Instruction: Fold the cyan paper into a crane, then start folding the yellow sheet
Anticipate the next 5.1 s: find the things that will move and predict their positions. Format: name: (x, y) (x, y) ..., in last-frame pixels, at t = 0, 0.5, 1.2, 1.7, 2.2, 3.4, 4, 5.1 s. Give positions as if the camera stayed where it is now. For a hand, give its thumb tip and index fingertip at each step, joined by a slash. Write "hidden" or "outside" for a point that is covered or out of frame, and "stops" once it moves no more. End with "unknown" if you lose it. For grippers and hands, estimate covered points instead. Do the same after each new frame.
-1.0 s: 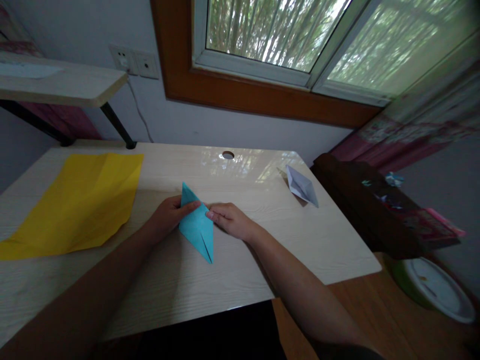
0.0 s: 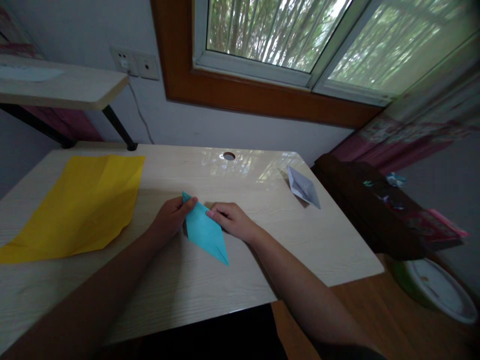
cyan folded paper: (204, 229) (208, 229) (205, 228) (205, 228) (204, 228) (208, 217) (209, 222) (210, 221)
left hand: (198, 200)/(187, 214) (194, 195)/(203, 205) (189, 194)/(200, 199) (190, 195)/(200, 199) (191, 195)/(198, 197) (208, 217)/(203, 223) (209, 216)/(202, 229) (208, 212)/(200, 227)
right hand: (207, 214)/(216, 224) (210, 212)/(218, 223) (209, 214)/(219, 224) (209, 214)/(218, 225) (209, 215)/(218, 225) (215, 205)/(221, 215) (212, 209)/(222, 219) (213, 206)/(223, 218)

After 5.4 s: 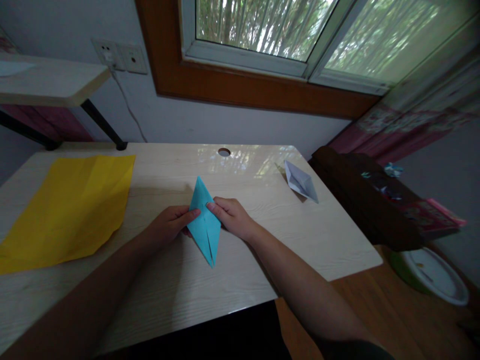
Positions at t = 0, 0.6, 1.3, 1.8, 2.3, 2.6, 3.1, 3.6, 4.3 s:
cyan folded paper: (204, 221) (204, 220) (204, 221) (204, 220) (204, 220) (204, 220) (204, 220) (203, 230) (202, 236)
left hand: (202, 212)/(193, 229) (202, 212)/(193, 228) (202, 213)/(193, 227) (202, 214)/(193, 228) (202, 214)/(193, 227) (201, 213)/(193, 227) (201, 212)/(194, 226) (204, 219)/(193, 235) (205, 224)/(190, 239)
right hand: (208, 206)/(218, 217) (208, 206)/(218, 217) (207, 206)/(219, 217) (207, 207)/(219, 218) (207, 207)/(219, 218) (207, 206)/(219, 218) (208, 206)/(219, 218) (204, 215)/(217, 220) (207, 209)/(217, 216)

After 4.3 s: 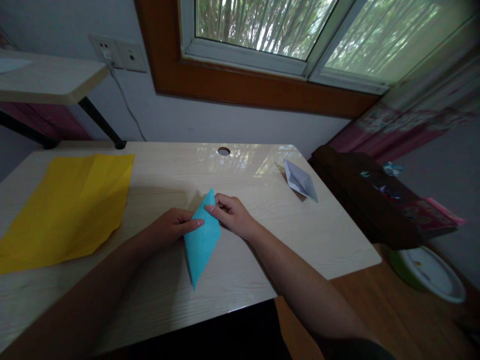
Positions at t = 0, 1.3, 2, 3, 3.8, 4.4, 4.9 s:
cyan folded paper: (202, 235) (201, 237) (196, 206) (199, 192) stops
left hand: (205, 223)/(189, 238) (205, 225)/(189, 241) (193, 198)/(189, 213) (191, 199)/(187, 182) (182, 197)/(188, 185) (183, 201)/(190, 193) (188, 203)/(186, 188)
right hand: (207, 208)/(217, 215) (214, 198)/(219, 213) (209, 203)/(207, 193) (211, 199)/(210, 182) (218, 194)/(210, 187) (217, 195)/(211, 193) (212, 198)/(211, 186)

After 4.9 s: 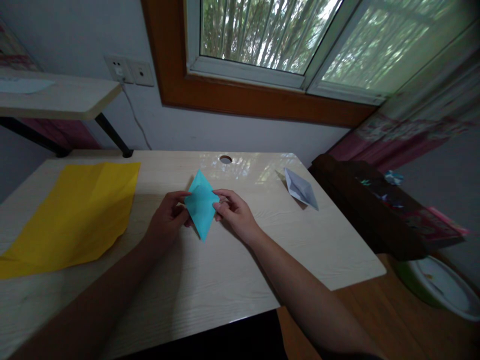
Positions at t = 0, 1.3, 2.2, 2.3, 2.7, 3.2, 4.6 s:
cyan folded paper: (202, 203) (200, 202) (202, 207) (201, 207) (195, 209) (193, 211) (198, 208)
right hand: (214, 205)/(213, 194) (219, 206)/(216, 190) (212, 208)/(212, 194) (213, 208)/(213, 194) (215, 208)/(209, 199) (212, 212)/(207, 200) (212, 213)/(205, 212)

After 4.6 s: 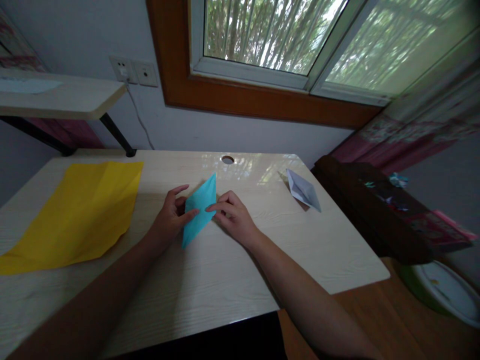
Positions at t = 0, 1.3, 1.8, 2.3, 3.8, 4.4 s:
cyan folded paper: (200, 208) (201, 208) (201, 209) (210, 201) (211, 204) (214, 200)
left hand: (199, 210)/(188, 188) (200, 214)/(192, 187) (202, 218)/(199, 195) (205, 224)/(206, 213) (206, 219)/(202, 204) (208, 220)/(204, 210)
right hand: (214, 213)/(207, 212) (209, 217)/(211, 206) (207, 219)/(207, 215) (213, 209)/(216, 210) (219, 201)/(231, 184) (214, 205)/(224, 191)

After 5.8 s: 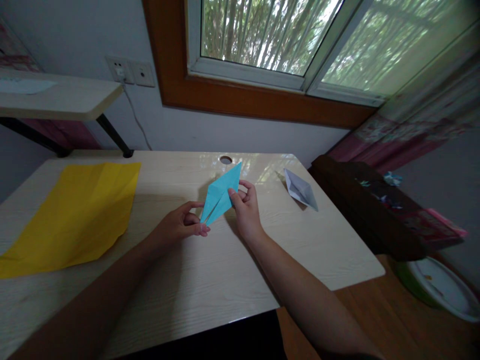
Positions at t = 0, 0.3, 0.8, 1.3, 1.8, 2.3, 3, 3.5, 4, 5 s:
cyan folded paper: (221, 195) (221, 195) (216, 203) (210, 212) (208, 214) (211, 213) (207, 219) (212, 218) (208, 217) (198, 207)
left hand: (208, 227)/(205, 207) (207, 228)/(206, 205) (199, 210)/(201, 203) (201, 211)/(197, 213) (200, 210)/(195, 217) (200, 215)/(199, 214) (201, 218)/(204, 203) (202, 229)/(204, 223) (202, 223)/(198, 221) (194, 209)/(185, 196)
right hand: (230, 190)/(238, 184) (230, 190)/(237, 182) (224, 194)/(230, 183) (215, 203)/(221, 188) (208, 214)/(216, 191) (210, 211)/(218, 190) (207, 216)/(213, 195) (211, 211)/(215, 195) (207, 217)/(212, 199) (202, 225)/(209, 220)

